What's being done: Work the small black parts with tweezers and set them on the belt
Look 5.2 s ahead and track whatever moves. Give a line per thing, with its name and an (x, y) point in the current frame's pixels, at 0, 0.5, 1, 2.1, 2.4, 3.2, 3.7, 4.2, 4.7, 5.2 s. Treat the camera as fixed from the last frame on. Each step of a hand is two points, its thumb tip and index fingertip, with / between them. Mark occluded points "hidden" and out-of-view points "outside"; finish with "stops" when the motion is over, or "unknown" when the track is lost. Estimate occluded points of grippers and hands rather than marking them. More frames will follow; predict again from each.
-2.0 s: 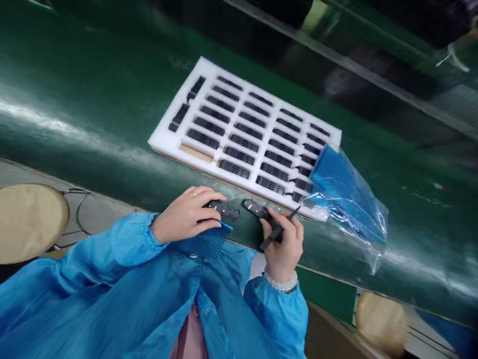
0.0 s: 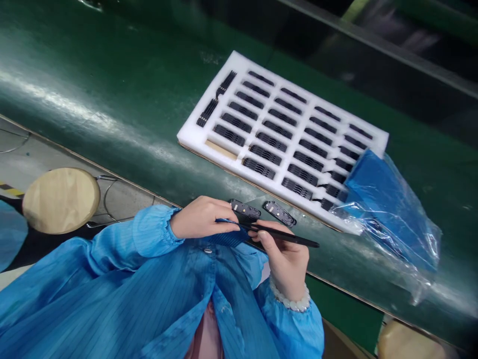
black tweezers: (284, 236) (284, 235) (283, 235) (282, 234) (282, 234) (296, 227) (296, 227) (294, 232) (288, 239) (259, 220)
left hand: (238, 226)/(236, 227) (239, 225)/(235, 227) (240, 227)/(234, 228) (240, 226)/(234, 227) (240, 226)/(234, 227) (240, 233)/(234, 230) (240, 231)/(236, 229) (241, 230)/(236, 229) (241, 231)/(238, 228) (237, 219)/(233, 218)
right hand: (258, 232)/(258, 223) (259, 231)/(258, 224) (259, 231)/(257, 224) (259, 231)/(259, 225) (260, 231)/(260, 223) (276, 218)/(274, 216) (276, 218)/(273, 216) (270, 223)/(272, 218) (269, 230)/(271, 222) (249, 219)/(242, 211)

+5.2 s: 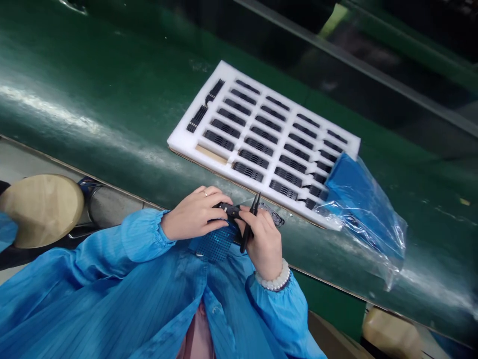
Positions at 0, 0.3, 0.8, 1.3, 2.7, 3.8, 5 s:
black tweezers: (250, 221) (289, 236) (298, 259) (260, 245) (272, 237) (281, 225) (280, 226)
blue sticker sheet: (217, 241) (217, 242) (225, 235) (224, 230) (222, 236) (219, 241) (219, 241)
left hand: (229, 222)/(226, 220) (229, 222)/(224, 221) (229, 223)/(226, 224) (229, 227)/(234, 210) (229, 224)/(226, 227) stops
right hand: (241, 221)/(233, 213) (272, 227)/(277, 220) (278, 242)/(285, 227) (243, 233)/(252, 223) (247, 234)/(246, 224) (260, 218)/(260, 216) (259, 219)/(259, 217)

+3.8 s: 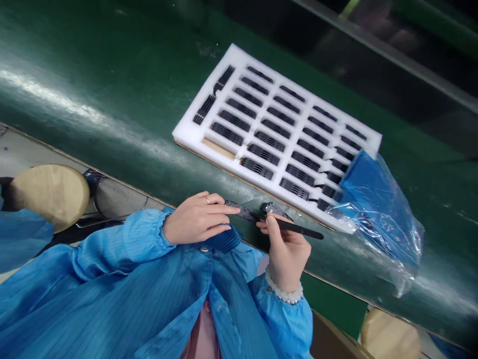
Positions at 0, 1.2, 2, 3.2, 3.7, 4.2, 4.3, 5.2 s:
black tweezers: (290, 226) (288, 227) (284, 241) hidden hidden (257, 220) (251, 221) (271, 209)
blue sticker sheet: (224, 239) (224, 239) (223, 240) hidden hidden (228, 226) (223, 229) (237, 224)
small black plastic part: (240, 210) (240, 211) (240, 210) hidden hidden (238, 197) (235, 197) (241, 216)
stack of small black parts: (277, 211) (277, 211) (277, 211) hidden hidden hidden hidden (262, 197)
right hand: (267, 218)/(267, 215) (267, 219)/(266, 216) (263, 230)/(268, 216) unknown

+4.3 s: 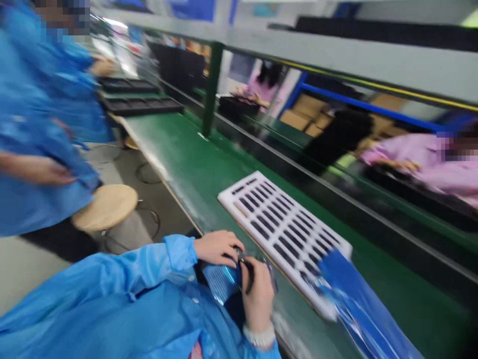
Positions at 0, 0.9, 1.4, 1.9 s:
black tweezers: (249, 275) (267, 281) (270, 273) (275, 273)
blue sticker sheet: (220, 281) (233, 283) (232, 274) (212, 219)
small black plastic part: (240, 255) (239, 276) (237, 267) hidden
left hand: (236, 269)/(236, 264) (232, 287)/(234, 288) (220, 259)/(237, 270) (215, 211)/(217, 210)
right hand: (244, 269)/(244, 263) (259, 270)/(270, 271) (262, 270)/(271, 263) (265, 270)/(269, 262)

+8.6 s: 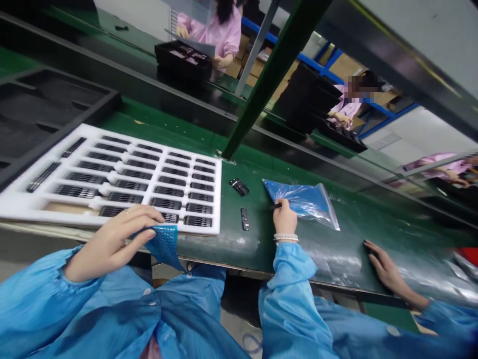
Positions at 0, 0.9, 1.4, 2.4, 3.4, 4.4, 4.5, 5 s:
black tweezers: hidden (251, 182) (304, 194) (297, 154) (258, 225) (251, 213) (252, 213) (255, 210)
blue sticker sheet: (164, 244) (197, 239) (195, 243) (189, 249) (215, 266) stops
clear bag of blue sheets: hidden (291, 194) (278, 195) (276, 156) (186, 159) stops
stack of small black parts: (240, 186) (240, 186) (240, 186) (240, 186) (240, 186) (239, 209) (238, 210) (244, 207)
left hand: (152, 227)/(161, 229) (189, 227)/(195, 230) (188, 230)/(194, 231) (186, 231)/(190, 234) (216, 251)/(220, 243) (219, 253)/(219, 249) stops

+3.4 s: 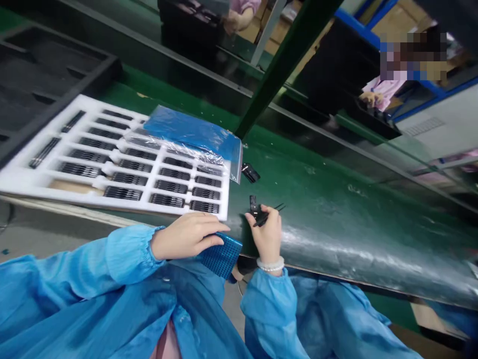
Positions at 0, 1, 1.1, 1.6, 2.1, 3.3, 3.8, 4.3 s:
black tweezers: (269, 214) (261, 202) (262, 202) (266, 198) (265, 222) (271, 244) (275, 247) (271, 258)
blue sticker sheet: (221, 254) (222, 256) (221, 258) (221, 256) (228, 253) (227, 265) (229, 261) (224, 261)
small black plastic part: (253, 206) (246, 207) (246, 207) (246, 207) (248, 211) (239, 227) stops
stack of small black parts: (250, 173) (248, 196) (248, 197) (254, 194) stops
left hand: (222, 239)/(227, 231) (226, 242)/(226, 237) (225, 243)/(226, 237) (224, 242)/(226, 237) (229, 245)/(229, 241) (227, 256)/(226, 252) (230, 251)/(229, 249) (231, 249)/(232, 237)
right hand: (252, 214)/(260, 211) (253, 203)/(253, 200) (256, 204)/(257, 200) (255, 202)/(259, 195) (253, 222)/(257, 219) (255, 240)/(260, 237) (269, 243)/(268, 237) (255, 253)/(256, 244)

